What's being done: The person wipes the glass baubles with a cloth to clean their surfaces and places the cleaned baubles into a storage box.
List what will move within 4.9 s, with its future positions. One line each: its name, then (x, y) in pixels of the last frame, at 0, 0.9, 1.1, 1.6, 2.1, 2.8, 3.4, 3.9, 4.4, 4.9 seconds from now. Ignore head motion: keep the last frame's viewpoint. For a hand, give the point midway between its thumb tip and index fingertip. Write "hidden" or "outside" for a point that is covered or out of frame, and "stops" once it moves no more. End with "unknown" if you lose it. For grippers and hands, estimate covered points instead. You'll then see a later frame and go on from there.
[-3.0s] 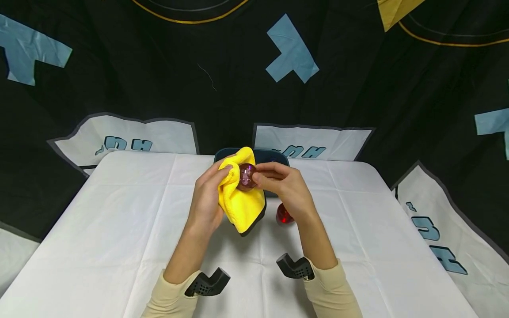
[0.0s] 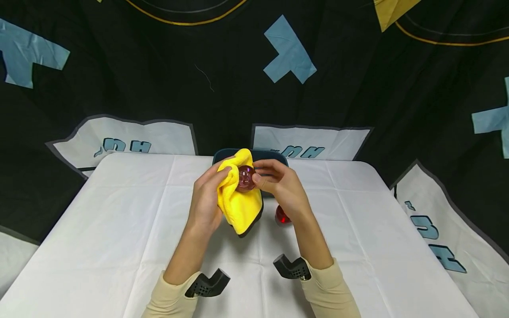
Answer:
yellow cleaning cloth: (238, 196) (237, 196) (238, 196) (238, 197) (237, 196) (236, 197) (236, 197) (233, 194) (223, 186) (220, 186)
purple glass bauble: (246, 178) (246, 180) (248, 180) (246, 181) (244, 181) (244, 181) (245, 182) (247, 181) (254, 152) (263, 143)
left hand: (231, 163) (231, 163) (231, 163) (231, 164) (230, 164) (230, 164) (233, 165) (230, 163) (214, 157) (210, 157)
right hand: (252, 171) (251, 173) (252, 172) (250, 177) (249, 172) (247, 178) (249, 180) (253, 180) (267, 151) (270, 140)

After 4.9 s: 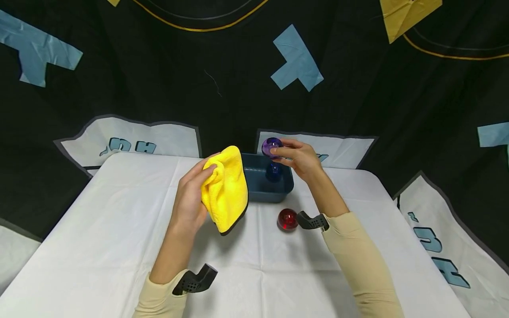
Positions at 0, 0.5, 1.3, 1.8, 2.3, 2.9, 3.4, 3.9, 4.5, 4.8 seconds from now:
purple glass bauble: (272, 149) (268, 169) (265, 180) (264, 180) (261, 175) stops
right hand: (275, 145) (269, 167) (264, 175) (263, 177) (267, 175) (282, 180) (289, 202) (289, 216) (289, 217) (287, 212)

